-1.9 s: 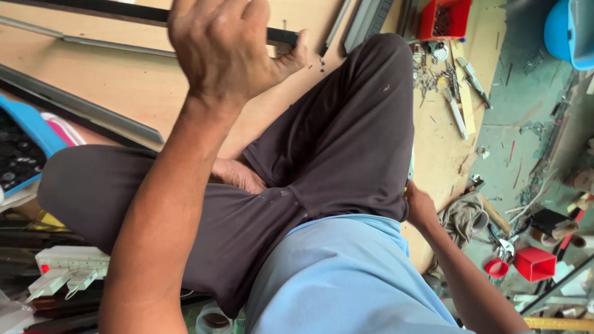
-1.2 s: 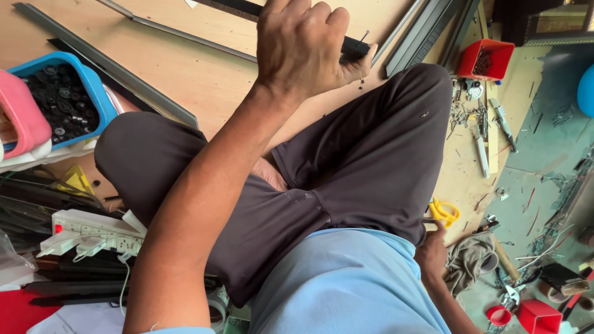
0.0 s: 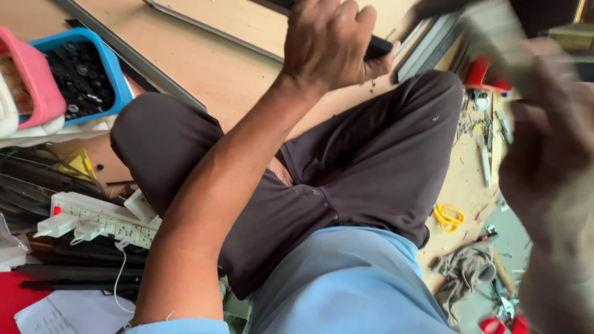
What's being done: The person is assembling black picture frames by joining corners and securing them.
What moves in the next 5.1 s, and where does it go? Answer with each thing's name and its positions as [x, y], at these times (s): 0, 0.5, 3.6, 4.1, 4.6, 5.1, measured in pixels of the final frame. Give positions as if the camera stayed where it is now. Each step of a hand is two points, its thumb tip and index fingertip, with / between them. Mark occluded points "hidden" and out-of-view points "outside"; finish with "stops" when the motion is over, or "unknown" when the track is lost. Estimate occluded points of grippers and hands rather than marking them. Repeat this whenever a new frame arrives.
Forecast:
black picture frame: [265, 19] hidden [250, 19] [276, 75] [303, 37] outside
wooden-handled hammer: [501, 48] hidden [432, 228] stops
right hand: [548, 98]/[539, 73] [496, 105]/[493, 62] [469, 115]/[489, 101] [483, 96]/[461, 92] [509, 42]/[499, 46] [382, 29]/[380, 25]

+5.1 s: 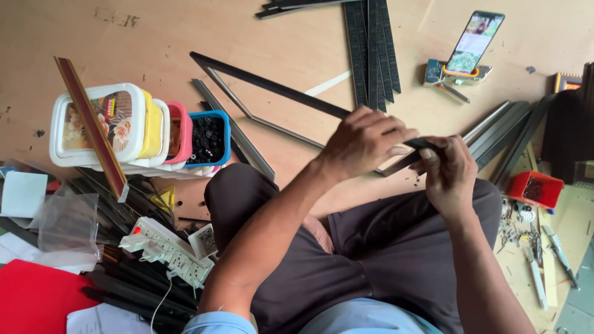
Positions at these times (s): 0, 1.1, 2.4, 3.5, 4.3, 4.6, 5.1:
black picture frame: [306, 116] [305, 108] [310, 112] [307, 105] [298, 104] [301, 108] [308, 112]
small nail: hidden hidden hidden hidden hidden [483, 178] [438, 145]
left hand: [403, 154]/[413, 133] [416, 151]/[424, 136] [426, 159]/[399, 136] [434, 146]/[390, 140] [432, 145]/[389, 142] [427, 146]/[392, 140] [431, 149]/[392, 143]
right hand: [426, 146]/[425, 143] [437, 142]/[430, 139] [423, 147]/[430, 142] [547, 175]/[540, 171] [545, 190]/[553, 192] [498, 181]/[500, 171] [462, 146]/[470, 148]

